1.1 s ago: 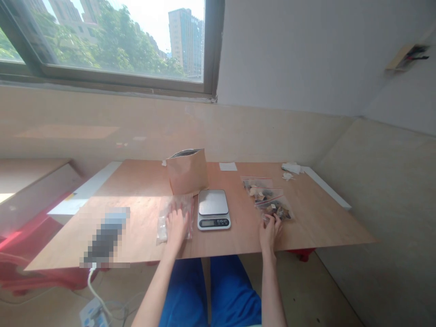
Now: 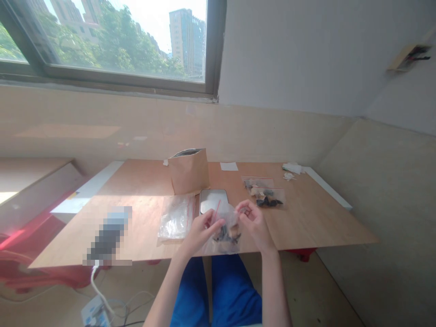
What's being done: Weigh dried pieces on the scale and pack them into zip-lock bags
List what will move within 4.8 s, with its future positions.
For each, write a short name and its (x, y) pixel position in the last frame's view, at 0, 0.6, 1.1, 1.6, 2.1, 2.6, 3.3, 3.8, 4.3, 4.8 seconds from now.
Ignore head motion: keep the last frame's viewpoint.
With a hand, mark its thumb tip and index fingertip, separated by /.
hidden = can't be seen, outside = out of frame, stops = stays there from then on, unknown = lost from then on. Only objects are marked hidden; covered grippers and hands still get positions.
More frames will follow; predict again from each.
clear zip-lock bag with red seal: (225, 231) (211, 219) (210, 220) (211, 210) (205, 218) (207, 218) (202, 214) (192, 214) (184, 213) (186, 213)
handful of dried pieces: hidden hidden hidden hidden hidden hidden hidden (209, 204) (208, 165) (189, 140)
left hand: (222, 219)/(217, 222) (205, 203)/(204, 213) (208, 209)/(206, 217) (191, 207)/(194, 216) (189, 211)/(203, 211) (199, 212)/(205, 208) (193, 210)/(201, 216) (179, 207)/(189, 213) (172, 208)/(180, 212) (173, 209)/(182, 212)
right hand: (238, 212)/(238, 212) (205, 216)/(205, 216) (211, 210)/(208, 217) (229, 200)/(226, 206) (222, 204)/(223, 202) (204, 216)/(204, 203) (197, 214)/(194, 208) (213, 196)/(208, 206) (212, 158)/(207, 167) (186, 136)/(186, 142)

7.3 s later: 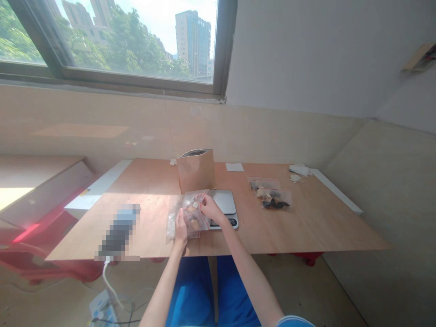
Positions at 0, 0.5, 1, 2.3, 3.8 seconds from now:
handful of dried pieces: hidden (198, 197) (198, 170) (191, 154) hidden
right hand: (196, 205)/(193, 201) (194, 197)/(194, 198) (201, 168)/(197, 165) (194, 153)/(187, 156) (193, 217)/(193, 217)

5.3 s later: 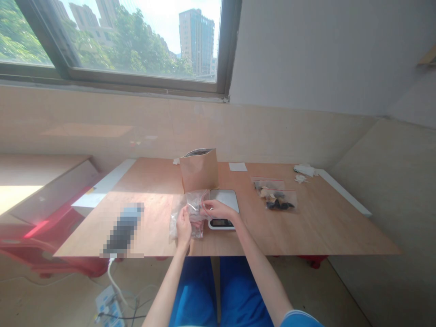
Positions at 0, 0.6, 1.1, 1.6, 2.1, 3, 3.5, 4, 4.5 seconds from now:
clear zip-lock bag with red seal: (196, 212) (195, 211) (196, 210) (197, 210) (209, 209) (192, 202) (190, 212) (187, 216) (187, 217)
clear zip-lock bag with red seal: (281, 202) (281, 202) (281, 202) (281, 202) (281, 202) (281, 202) (281, 200) (283, 212) (246, 218)
handful of dried pieces: (204, 210) (214, 171) (202, 149) hidden hidden hidden hidden hidden hidden
left hand: (187, 207)/(191, 205) (183, 208)/(188, 208) (185, 207)/(190, 210) (185, 208)/(189, 207) (195, 212)/(198, 206) (176, 207)/(174, 200) (176, 211)/(177, 202) (195, 215)/(196, 205) (234, 218)/(231, 222)
right hand: (202, 213)/(204, 215) (215, 174)/(213, 170) (203, 151)/(202, 146) (205, 152)/(202, 149) (220, 191)/(218, 197) (233, 208)/(229, 212) (268, 206)/(274, 199) (275, 214)/(282, 207) (259, 203)/(248, 202)

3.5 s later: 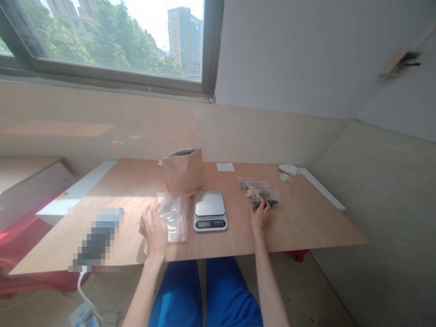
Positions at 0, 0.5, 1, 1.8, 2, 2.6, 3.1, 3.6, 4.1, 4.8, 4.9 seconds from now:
clear zip-lock bag with red seal: (173, 215) (170, 219) (163, 221) stops
clear zip-lock bag with red seal: (266, 199) (267, 210) (228, 219) (198, 223) (199, 223) (202, 223) (195, 227) (196, 223) (192, 221) (189, 223) (188, 223)
handful of dried pieces: hidden hidden hidden hidden hidden hidden hidden hidden (196, 222) (198, 219) (203, 215)
left hand: (159, 214)/(160, 205) (181, 217)/(182, 207) (217, 219)/(215, 223) (202, 212)/(200, 227) (201, 213)/(200, 226) (190, 217)/(204, 213) (181, 217)/(191, 210) (185, 216)/(193, 212) (183, 216)/(190, 214) stops
right hand: (254, 205)/(260, 197) (260, 212)/(267, 205) (242, 203)/(232, 202) (201, 216)/(202, 228) (207, 212)/(211, 224) (225, 209)/(222, 220) (200, 217)/(196, 207) (189, 218)/(193, 204) (190, 221)/(189, 211) (195, 221)/(193, 213) (199, 216)/(198, 209)

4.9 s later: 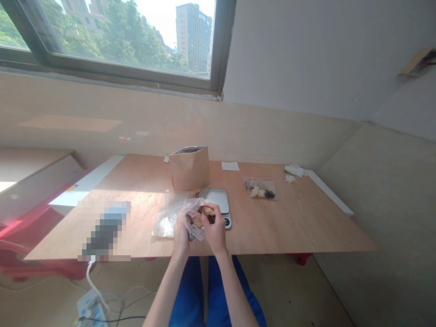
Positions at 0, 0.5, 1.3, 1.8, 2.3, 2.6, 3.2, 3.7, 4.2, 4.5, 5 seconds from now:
clear zip-lock bag with red seal: (193, 220) (185, 210) (185, 216) (185, 216) (184, 216) (185, 216) (185, 217) (185, 215) (187, 216) (186, 218) (198, 216)
handful of dried pieces: (208, 213) (218, 195) (194, 142) (193, 149) (192, 150) (192, 146) hidden hidden hidden hidden hidden
left hand: (188, 212)/(192, 209) (173, 206)/(182, 211) (175, 211)/(183, 215) (175, 211)/(183, 214) (176, 211)/(183, 213) (176, 211)/(183, 213) (176, 211)/(183, 214) (176, 212)/(182, 215) (173, 213)/(179, 210) (170, 213)/(182, 208) (183, 209)/(190, 203)
right hand: (204, 214)/(203, 206) (222, 187)/(222, 187) (193, 143)/(190, 139) (188, 149)/(188, 150) (185, 151)/(188, 150) (189, 142)/(188, 144) (191, 136)/(196, 140) (190, 143)/(194, 146) (201, 175)/(196, 177) (195, 216)/(188, 215) (197, 215)/(191, 211)

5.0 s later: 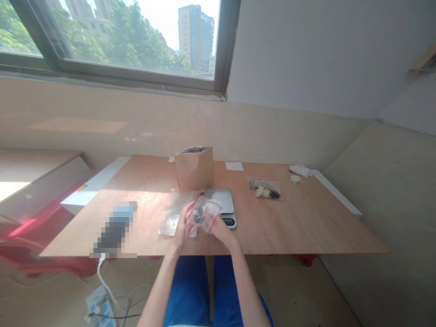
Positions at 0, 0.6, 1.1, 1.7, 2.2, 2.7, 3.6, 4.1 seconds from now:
clear zip-lock bag with red seal: (204, 215) (206, 218) (196, 217) (184, 208) (185, 212) stops
handful of dried pieces: (200, 215) (205, 217) (210, 215) (208, 210) (220, 205) (216, 158) (201, 151) hidden
left hand: (189, 209)/(195, 202) (197, 218)/(198, 206) (192, 212)/(192, 203) (171, 213)/(173, 200) (178, 209)/(180, 198) (184, 215)/(186, 202) stops
right hand: (203, 214)/(197, 210) (201, 213)/(196, 208) (208, 216)/(204, 207) (207, 209)/(202, 204) (218, 205)/(217, 199) (213, 157)/(212, 153) (200, 153)/(196, 156) (227, 158)/(221, 158)

